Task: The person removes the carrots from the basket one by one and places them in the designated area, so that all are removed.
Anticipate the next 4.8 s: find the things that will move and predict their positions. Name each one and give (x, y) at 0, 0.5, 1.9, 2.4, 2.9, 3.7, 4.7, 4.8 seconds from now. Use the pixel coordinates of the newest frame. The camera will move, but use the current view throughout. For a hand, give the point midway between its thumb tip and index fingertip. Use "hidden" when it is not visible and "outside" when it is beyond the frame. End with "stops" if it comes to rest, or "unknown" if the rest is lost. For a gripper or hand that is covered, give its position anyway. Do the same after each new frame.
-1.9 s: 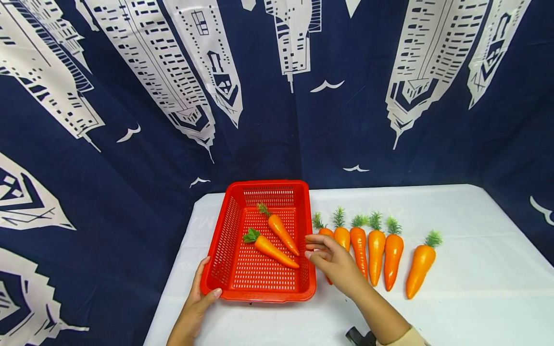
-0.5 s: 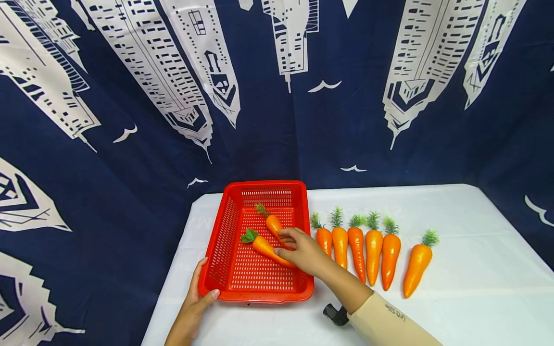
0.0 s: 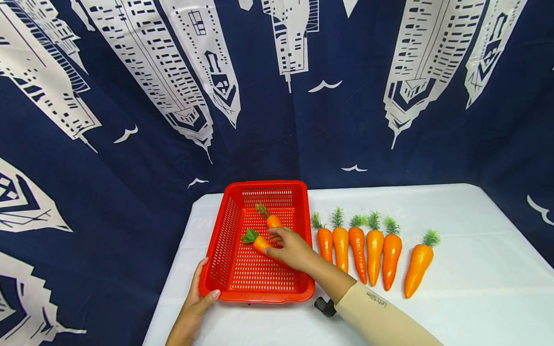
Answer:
toy carrot with broad green leaves: (267, 249) (268, 249) (263, 259) (257, 271) (252, 282) (248, 285) (244, 266) (244, 262)
right hand: (271, 240) (265, 241) (265, 260) (264, 273) (264, 282) (262, 286) (256, 268) (256, 264)

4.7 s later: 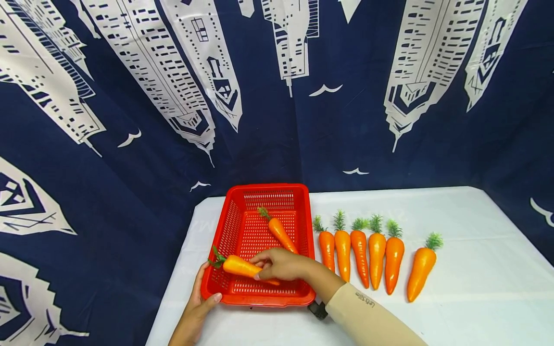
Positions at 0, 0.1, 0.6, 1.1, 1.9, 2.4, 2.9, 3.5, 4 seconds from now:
toy carrot with broad green leaves: (246, 269) (246, 264) (247, 253) (251, 241) (261, 225) (270, 217) (283, 209) (295, 204) (302, 211)
right hand: (258, 271) (258, 267) (258, 257) (262, 246) (270, 231) (279, 222) (291, 215) (303, 210) (311, 217)

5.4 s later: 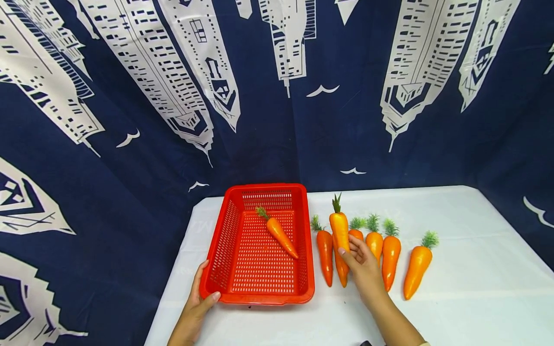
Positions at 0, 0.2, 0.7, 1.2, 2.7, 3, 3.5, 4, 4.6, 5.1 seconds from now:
toy carrot with broad green leaves: (341, 235) (351, 238) (374, 243) (393, 248) (432, 264) (426, 264) (422, 267) (425, 267) (429, 270) (422, 267)
plump yellow-orange toy carrot with feathery top: (417, 269) (417, 269) (417, 269) (417, 269) (411, 265) (404, 261) (403, 261) (405, 261) (409, 264) (404, 261)
right hand: (348, 241) (358, 243) (383, 249) (401, 254) (440, 264) (434, 264) (434, 266) (441, 264) (446, 260) (440, 255)

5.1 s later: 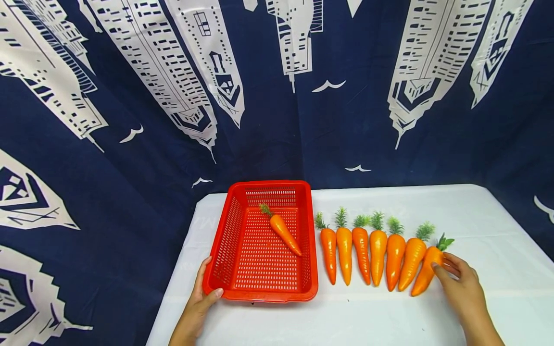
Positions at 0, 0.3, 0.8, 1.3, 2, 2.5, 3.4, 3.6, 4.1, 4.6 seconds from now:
toy carrot with broad green leaves: (428, 267) (427, 265) (426, 263) (431, 265) (440, 268) stops
right hand: (447, 255) (445, 251) (443, 247) (447, 245) (413, 242) (389, 240) (357, 233) (350, 234) (337, 238) (323, 240)

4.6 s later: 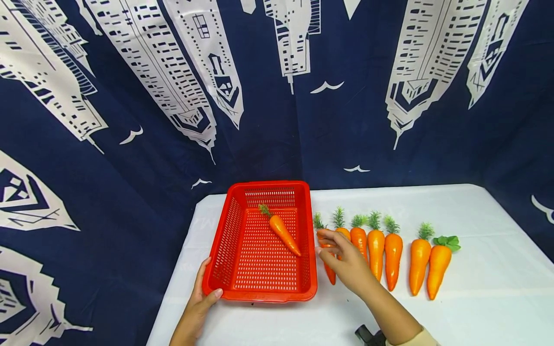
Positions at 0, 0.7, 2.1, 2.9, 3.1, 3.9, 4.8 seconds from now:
orange toy carrot with feathery top: (283, 233) (283, 233) (283, 233) (283, 233) (283, 233) (281, 230) (270, 247)
right hand: (322, 240) (304, 243) (283, 221) (275, 222) (275, 225) (278, 228) (273, 249)

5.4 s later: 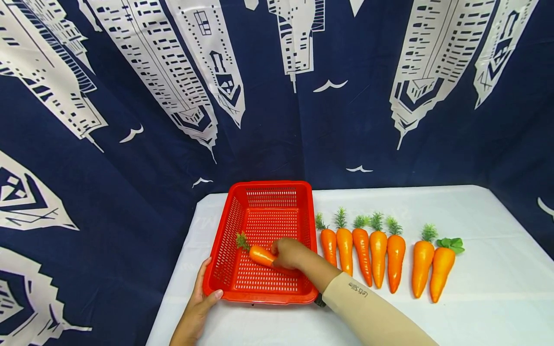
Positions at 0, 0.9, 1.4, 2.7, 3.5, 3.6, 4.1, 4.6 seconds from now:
orange toy carrot with feathery top: (268, 259) (263, 260) (258, 254) (259, 229) (286, 202) (291, 200) (322, 196) (338, 208)
right hand: (279, 262) (274, 263) (269, 259) (269, 235) (294, 208) (299, 206) (329, 202) (347, 214)

